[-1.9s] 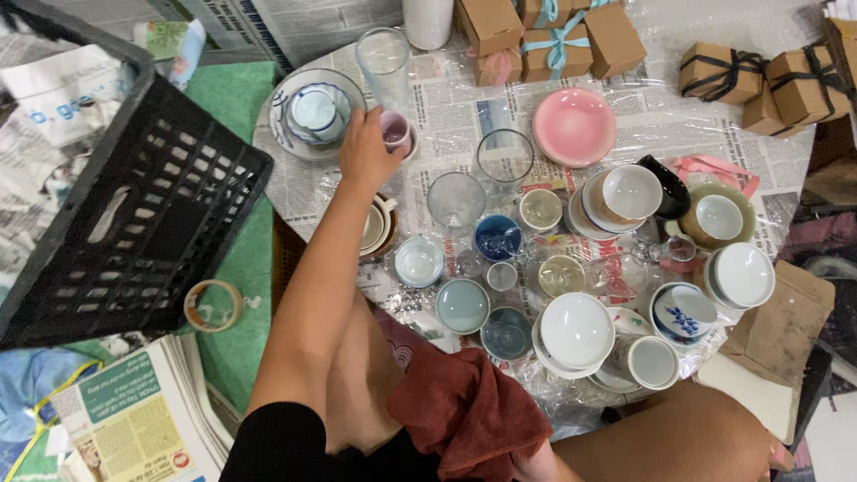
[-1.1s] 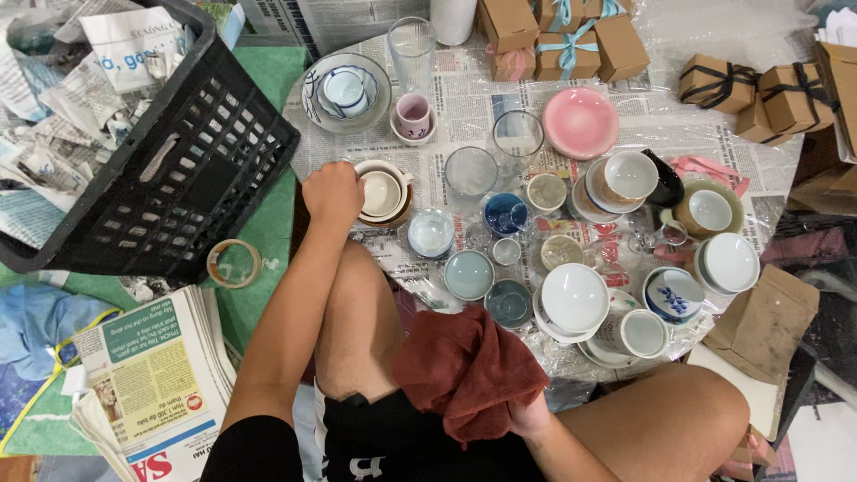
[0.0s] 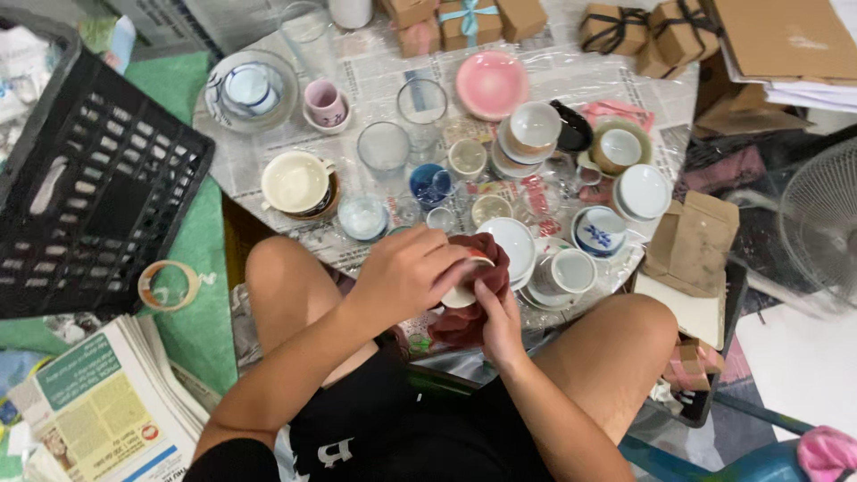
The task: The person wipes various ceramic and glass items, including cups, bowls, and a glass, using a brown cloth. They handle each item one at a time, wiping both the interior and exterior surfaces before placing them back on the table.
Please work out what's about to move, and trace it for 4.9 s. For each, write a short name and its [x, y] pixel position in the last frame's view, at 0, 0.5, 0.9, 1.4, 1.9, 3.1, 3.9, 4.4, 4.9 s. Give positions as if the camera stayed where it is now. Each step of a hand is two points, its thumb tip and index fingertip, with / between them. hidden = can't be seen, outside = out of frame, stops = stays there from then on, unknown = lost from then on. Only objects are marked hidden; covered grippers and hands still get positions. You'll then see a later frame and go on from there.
reddish-brown cloth: [471, 288] [503, 293] [520, 277] [457, 294] [460, 279] [476, 270] [441, 314] [451, 307] [461, 308]
small white cup with orange band: [465, 281] [476, 324] [417, 270] [430, 282] [433, 276] [444, 271] [448, 277] [452, 274] [457, 271]
left hand: [469, 269]/[471, 255] [475, 358]/[489, 288] [402, 292]/[420, 236] [436, 307]/[437, 251] [400, 252]/[462, 272] [433, 289]/[448, 258] [431, 288]/[448, 276] [443, 293]/[457, 273] [450, 307]/[463, 245]
right hand: [478, 284]/[479, 256] [476, 304]/[477, 283] [540, 303]/[525, 290] [435, 331]/[437, 315] [437, 333]/[435, 297] [445, 313]/[453, 296] [470, 311]/[461, 291] [464, 322]/[465, 300] [463, 309]/[467, 284]

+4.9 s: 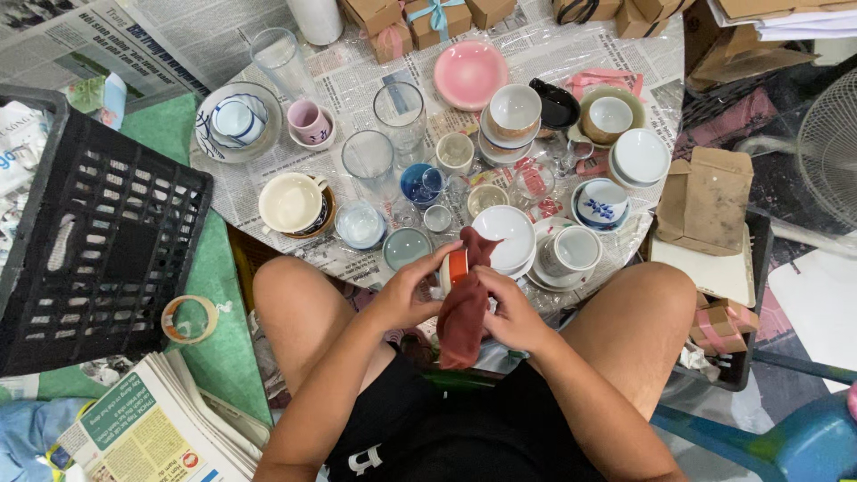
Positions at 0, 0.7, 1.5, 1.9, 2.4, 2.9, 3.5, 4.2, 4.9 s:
reddish-brown cloth: [465, 305] [454, 299] [464, 295] [452, 298] [466, 286] [457, 289] [464, 287] [556, 292] [518, 280]
small white cup with orange band: [455, 269] [445, 271] [453, 265] [442, 270] [448, 268] [441, 267] [451, 258] [416, 259] [417, 270]
left hand: [453, 305]/[457, 242] [427, 271]/[453, 265] [460, 300]/[454, 241] [429, 270]/[458, 253] [461, 301]/[455, 245] [436, 277]/[455, 244] [443, 290]/[464, 254] [400, 283]/[415, 226] [415, 308]/[427, 240]
right hand: [467, 306]/[466, 280] [465, 310]/[462, 296] [470, 301]/[462, 289] [461, 307]/[461, 295] [468, 302]/[465, 283] [461, 302]/[460, 287] [467, 295]/[455, 274] [541, 276]/[540, 242] [449, 305]/[454, 262]

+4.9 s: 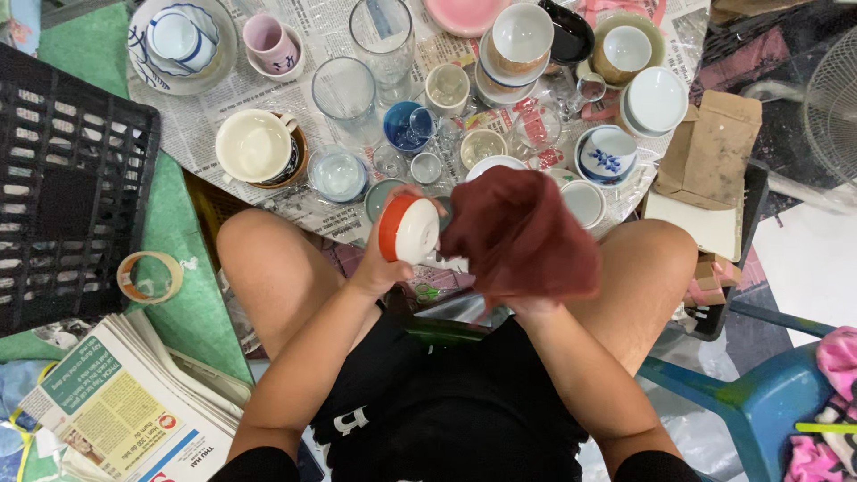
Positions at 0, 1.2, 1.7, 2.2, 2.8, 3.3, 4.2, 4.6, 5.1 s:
reddish-brown cloth: [520, 238] [443, 258] [439, 243] [436, 256] [439, 236] [442, 254] [434, 243] [443, 274] [446, 228]
small white cup with orange band: [408, 229] [425, 263] [416, 235] [435, 267] [424, 251] [428, 265] [423, 268] [421, 270] [406, 232]
left hand: [407, 274]/[419, 193] [403, 227]/[454, 216] [383, 210]/[439, 200] [425, 229]/[468, 248] [405, 220]/[461, 219] [409, 230]/[459, 229] [402, 217]/[443, 201] [404, 231]/[446, 221] [373, 214]/[440, 207]
right hand: [443, 265]/[449, 218] [454, 264]/[441, 239] [432, 279]/[445, 215] [424, 294]/[429, 246] [435, 283]/[434, 266] [426, 298]/[434, 240] [434, 307]/[424, 291] [428, 303]/[437, 239] [441, 278]/[429, 264]

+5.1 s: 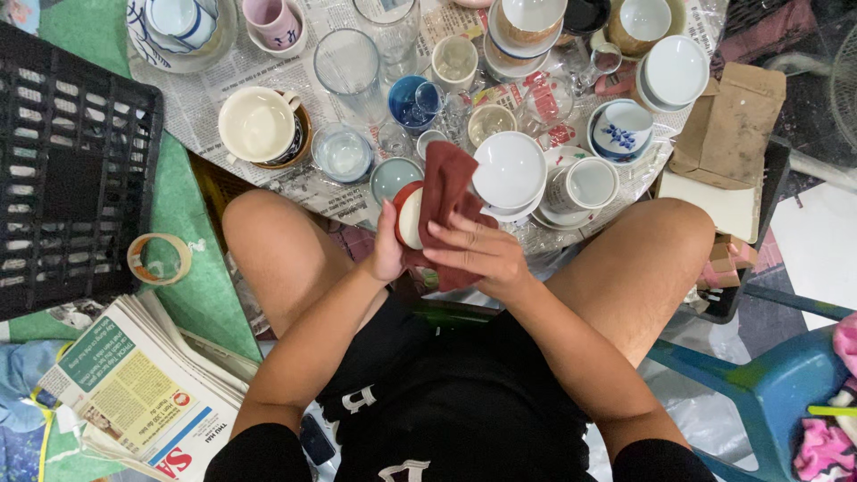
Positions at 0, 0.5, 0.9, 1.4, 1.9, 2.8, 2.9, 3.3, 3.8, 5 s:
reddish-brown cloth: [451, 212] [454, 214] [488, 241] [473, 252] [462, 247] [430, 261] [428, 263] [453, 267] [480, 292] [397, 230]
small white cup with orange band: [411, 217] [424, 233] [282, 86] outside outside outside outside outside outside hidden
cream handled cup with dark blue pattern: [258, 125] [258, 125] [258, 125] [258, 125] [258, 125] [262, 126] [259, 128] [345, 190] [527, 233] hidden
left hand: [378, 198]/[445, 192] [407, 246]/[449, 190] [281, 106]/[261, 12] outside outside [300, 170]/[225, 83] [294, 167]/[223, 83] [364, 248]/[320, 113] [505, 310]/[487, 164] [394, 197]/[451, 180]
right hand: [446, 263]/[434, 248] [449, 279]/[462, 249] [547, 217]/[497, 200] [527, 233]/[481, 224] [513, 238]/[471, 220] [482, 222]/[430, 213] [478, 222]/[427, 213] [516, 217]/[456, 214] [597, 221]/[526, 183] [419, 272]/[413, 220]

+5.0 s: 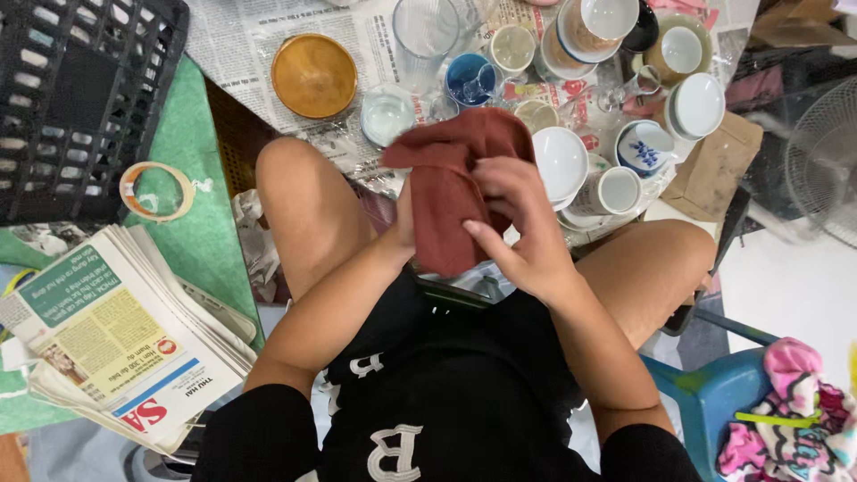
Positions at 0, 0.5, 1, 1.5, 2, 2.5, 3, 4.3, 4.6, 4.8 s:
reddish-brown cloth: [455, 181] [544, 190] [581, 194] [472, 217] [489, 234] [470, 201] [476, 209] [493, 213] [464, 193] [486, 218]
cream handled cup with dark blue pattern: hidden [473, 185] [476, 191] [469, 194] [483, 211] hidden hidden hidden hidden [468, 221]
left hand: [438, 157]/[493, 151] [433, 165]/[471, 162] [433, 166]/[474, 161] [443, 173]/[505, 170] [467, 196]/[503, 176] [459, 185]/[492, 170] [506, 238]/[530, 188] [564, 226]/[593, 176] [547, 203]/[576, 153] [520, 248]/[540, 194]
right hand: [466, 227]/[476, 173] [564, 198]/[570, 183] [622, 183]/[603, 171] [486, 234]/[474, 206] [499, 240]/[502, 214] [498, 251]/[482, 204] [480, 266]/[481, 231] [493, 246]/[511, 213] [507, 228]/[539, 179] [501, 224]/[512, 197]

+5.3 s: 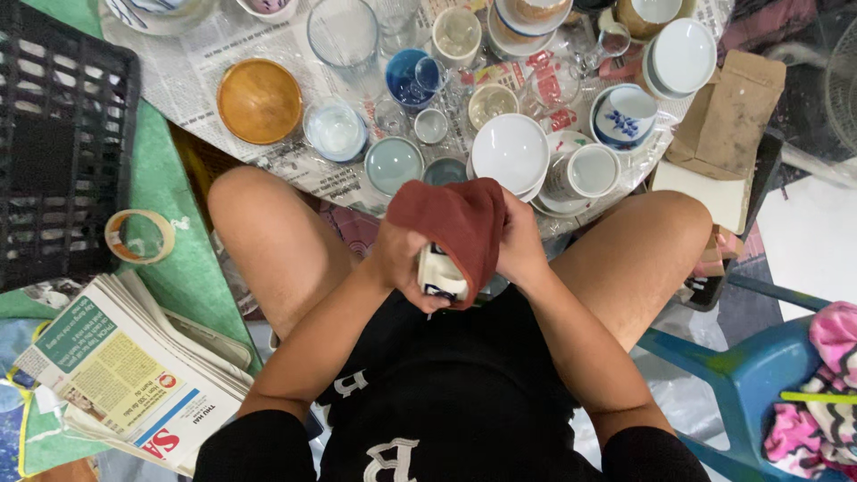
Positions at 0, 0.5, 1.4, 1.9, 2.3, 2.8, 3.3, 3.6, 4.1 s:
reddish-brown cloth: [455, 228] [467, 229] [490, 215] [493, 211] [474, 217] [469, 233] [500, 255] [476, 253] [492, 253]
cream handled cup with dark blue pattern: [443, 268] [428, 252] [432, 232] [441, 220] [431, 203] [440, 208] [462, 221] [442, 221] [453, 221]
left hand: [453, 295]/[460, 235] [424, 270]/[410, 250] [409, 253]/[454, 193] [422, 257]/[437, 163] [438, 236]/[436, 161] [425, 234]/[435, 160] [453, 254]/[449, 167] [416, 215]/[455, 172] [442, 234]/[451, 166]
right hand: [453, 232]/[460, 195] [461, 248]/[448, 218] [472, 222]/[485, 198] [475, 213]/[488, 186] [444, 257]/[468, 214] [442, 266]/[443, 222] [455, 256]/[456, 202] [466, 281]/[463, 250] [465, 242]/[454, 220]

